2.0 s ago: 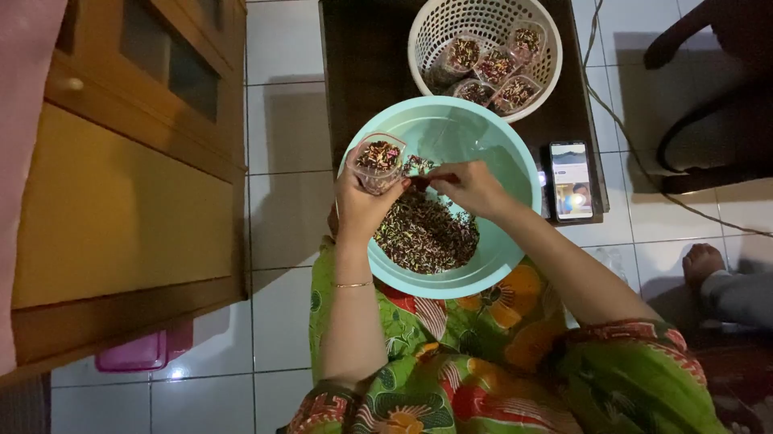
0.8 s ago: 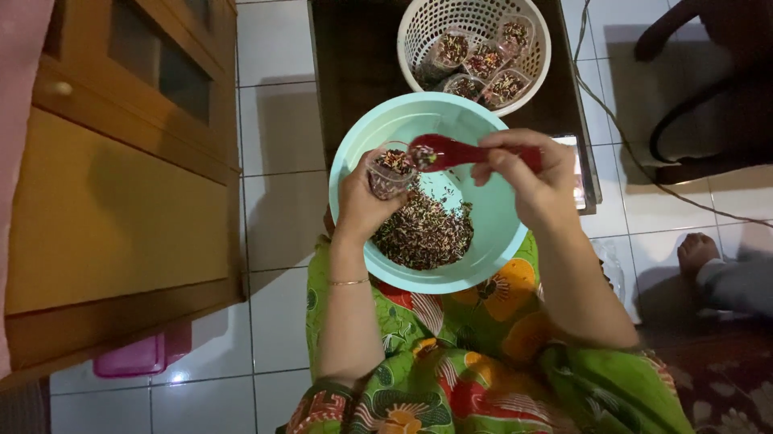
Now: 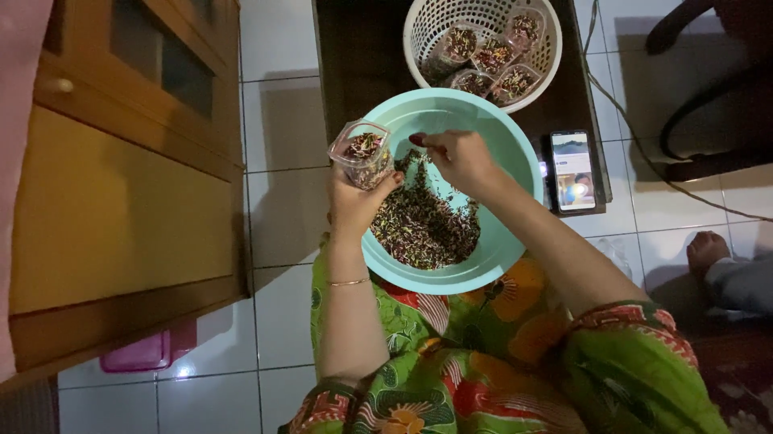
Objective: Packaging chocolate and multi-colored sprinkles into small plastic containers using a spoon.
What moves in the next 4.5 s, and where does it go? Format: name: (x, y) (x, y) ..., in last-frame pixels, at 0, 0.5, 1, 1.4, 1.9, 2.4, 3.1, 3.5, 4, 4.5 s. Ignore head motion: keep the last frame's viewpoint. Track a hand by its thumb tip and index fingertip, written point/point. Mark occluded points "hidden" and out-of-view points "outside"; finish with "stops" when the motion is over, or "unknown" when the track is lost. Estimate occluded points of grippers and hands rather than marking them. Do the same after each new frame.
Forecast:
small clear plastic bag of sprinkles: (364, 156) (365, 155) (371, 156) (387, 162) (386, 166) (369, 160) (369, 162) (370, 161) (369, 161) (388, 166)
red plastic spoon: (425, 141) (416, 170) (441, 177) (473, 165) (456, 142) (443, 157) (432, 149) (419, 174) (435, 173) (475, 132)
left hand: (402, 173)/(362, 136) (408, 173)/(364, 138) (405, 175)/(369, 139) (408, 188)/(379, 144) (412, 190)/(387, 145) (410, 181)/(363, 144) (417, 180)/(368, 144) (411, 180)/(368, 145) (405, 183)/(365, 146) (409, 193)/(380, 148)
right hand: (431, 149)/(425, 142) (414, 172)/(410, 166) (450, 176)/(445, 169) (497, 161)/(489, 151) (472, 152)/(461, 146) (447, 162)/(442, 155) (441, 155)/(431, 144) (426, 182)/(415, 173) (452, 160)/(442, 160) (518, 123)/(502, 116)

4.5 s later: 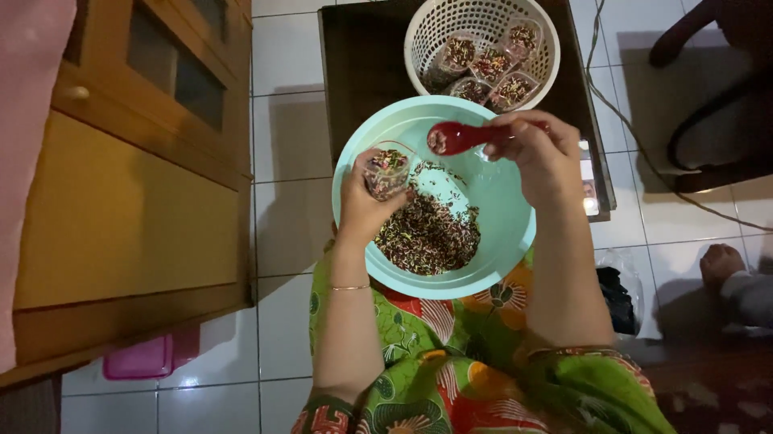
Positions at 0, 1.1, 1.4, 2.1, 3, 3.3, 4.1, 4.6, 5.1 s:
red plastic spoon: (473, 135) (431, 192) (443, 184) (442, 154) hidden hidden (576, 247) (441, 180) (447, 195)
left hand: (409, 196)/(380, 153) (407, 187)/(373, 147) (398, 190)/(364, 148) (423, 208)/(398, 160) (413, 197)/(387, 153) (417, 199)/(385, 153) (401, 191)/(371, 149) stops
right hand: (515, 125)/(500, 119) (436, 184)/(431, 181) (456, 170)/(449, 171) (461, 163)/(451, 161) (495, 150)/(490, 141) (493, 162)/(488, 157) (534, 166)/(521, 160) (449, 174)/(445, 172) (454, 178)/(451, 183)

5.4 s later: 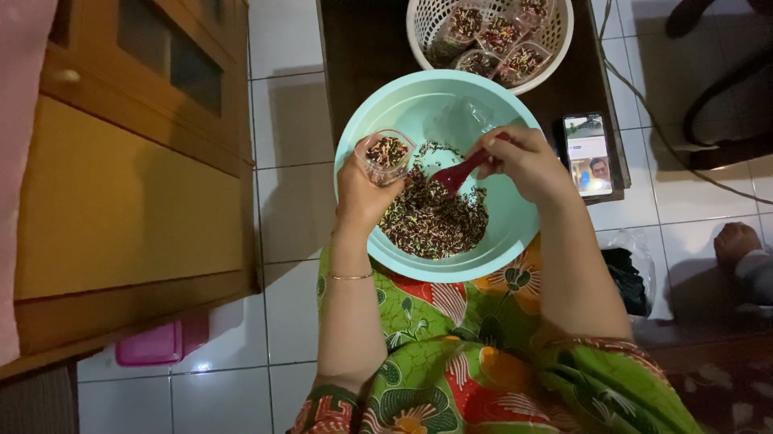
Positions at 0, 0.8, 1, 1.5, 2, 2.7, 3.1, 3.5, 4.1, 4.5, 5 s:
small clear plastic bag of sprinkles: (386, 158) (397, 162) (378, 155) (380, 158) (384, 158) (405, 169) (394, 161) (386, 160) (390, 159) (399, 164) (410, 170)
red plastic spoon: (464, 168) (455, 130) (454, 142) (431, 167) (454, 165) (438, 147) (490, 132) (472, 167) (462, 177) (476, 162) (458, 145)
left hand: (409, 182)/(382, 137) (423, 191)/(392, 143) (406, 178)/(373, 133) (411, 180)/(374, 135) (401, 178)/(377, 137) (431, 196)/(408, 147) (428, 187)/(392, 144) (425, 180)/(390, 142) (416, 185)/(383, 133) (417, 193)/(390, 143) (426, 192)/(411, 143)
right hand: (486, 142)/(478, 147) (483, 144)/(473, 142) (466, 145)/(463, 138) (440, 171)/(434, 167) (474, 147)/(467, 148) (456, 169)/(452, 159) (531, 130)/(515, 134) (478, 156)/(471, 157) (475, 159)/(467, 163) (506, 133)/(498, 137) (488, 153)/(482, 149)

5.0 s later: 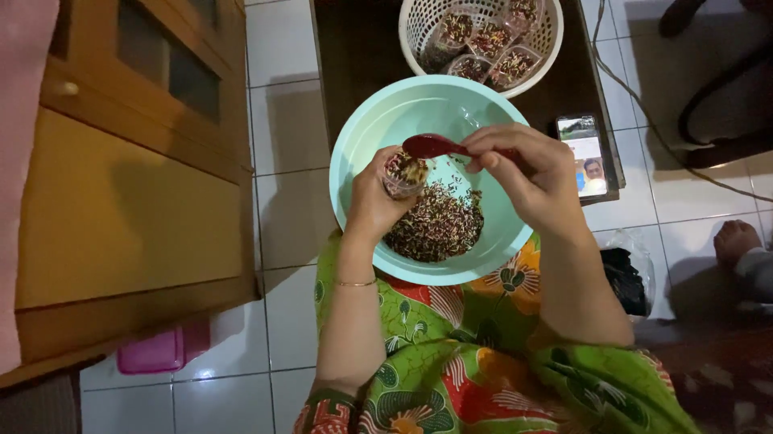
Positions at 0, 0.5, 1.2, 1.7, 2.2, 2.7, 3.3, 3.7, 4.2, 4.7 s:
small clear plastic bag of sprinkles: (405, 172) (398, 167) (390, 164) (387, 165) (398, 169) (394, 167) (396, 167) (396, 168) (402, 173) (393, 169)
red plastic spoon: (448, 147) (469, 162) (432, 177) (455, 172) (482, 137) (473, 136) (445, 188) (462, 168) (452, 147) (449, 159)
left hand: (421, 193)/(405, 146) (413, 187)/(391, 141) (404, 184)/(383, 140) (401, 188)/(378, 143) (413, 191)/(393, 145) (414, 190)/(391, 145) (411, 192)/(395, 146) (412, 193)/(395, 148) (424, 195)/(407, 152) (411, 184)/(392, 144)
right hand: (478, 154)/(472, 151) (481, 149)/(472, 154) (443, 175)/(436, 173) (473, 153)/(466, 157) (528, 114)/(513, 118) (497, 130)/(487, 130) (448, 178)/(443, 176) (479, 146)/(472, 151) (479, 148)/(472, 146) (451, 147)/(445, 150)

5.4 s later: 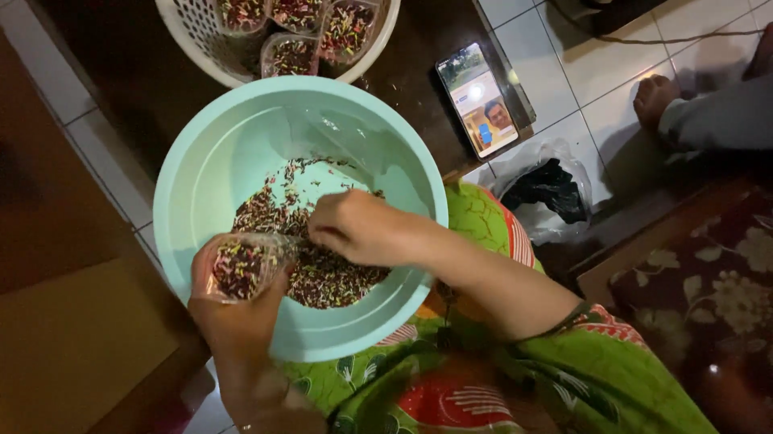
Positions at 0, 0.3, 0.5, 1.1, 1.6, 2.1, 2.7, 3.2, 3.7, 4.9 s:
small clear plastic bag of sprinkles: (245, 266) (253, 270) (253, 272) (246, 269) (253, 241) (266, 246) (239, 243) (250, 232) (269, 242) (257, 220)
red plastic spoon: (314, 245) (317, 247) (330, 239) (328, 236) (332, 182) (288, 214) (339, 196) (352, 182) (298, 205) (346, 255)
left hand: (290, 265)/(238, 236) (294, 261)/(247, 236) (295, 267)/(245, 238) (289, 261)/(238, 235) (292, 255)/(237, 228) (303, 260)/(255, 223) (279, 250)/(212, 222) (279, 249)/(218, 218) (300, 253)/(254, 213) (284, 236)/(232, 197)
right hand: (317, 240)/(321, 249) (325, 242)/(326, 250) (323, 227)/(324, 238) (333, 206)/(322, 217) (348, 160)/(341, 165) (306, 256)/(305, 249) (328, 207)/(324, 210) (352, 169)/(350, 175) (316, 245)/(308, 242) (363, 318)/(339, 299)

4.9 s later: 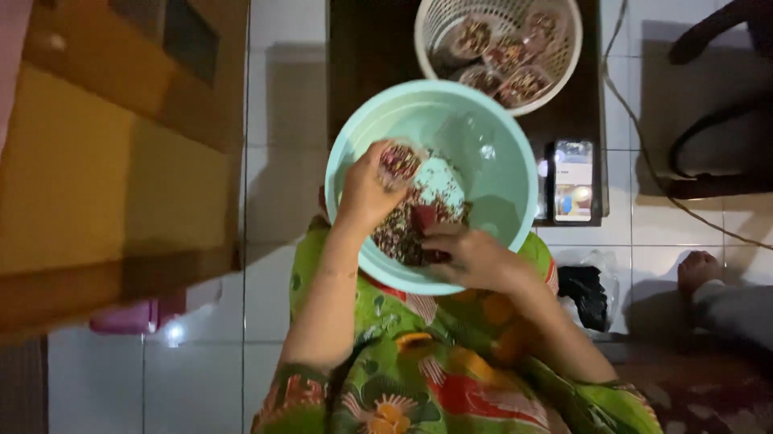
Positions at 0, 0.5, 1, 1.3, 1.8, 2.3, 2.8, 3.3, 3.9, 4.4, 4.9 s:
small clear plastic bag of sprinkles: (397, 165) (399, 184) (386, 197) (392, 194) (392, 192) (390, 192) (395, 96) outside (496, 1) (501, 10) outside
empty clear plastic bag: (475, 139) (475, 139) (475, 139) (475, 139) (475, 139) (475, 139) (444, 166) (452, 182) (452, 191) (450, 192) (462, 165)
left hand: (407, 186)/(393, 142) (410, 207)/(402, 159) (403, 218)/(391, 173) (406, 213)/(396, 166) (407, 215)/(399, 167) (401, 215)/(396, 169) (414, 131)/(400, 79) outside (493, 31)/outside (506, 19)/outside (452, 46)/outside
right hand: (432, 268)/(421, 247) outside (498, 14)/(487, 19) (492, 33)/(483, 34) (492, 36)/(477, 43) (506, 10)/(494, 9) (458, 146)/(444, 143) (475, 176)/(463, 169) (488, 179)/(467, 176) (481, 175)/(466, 174) (494, 156)/(485, 147)

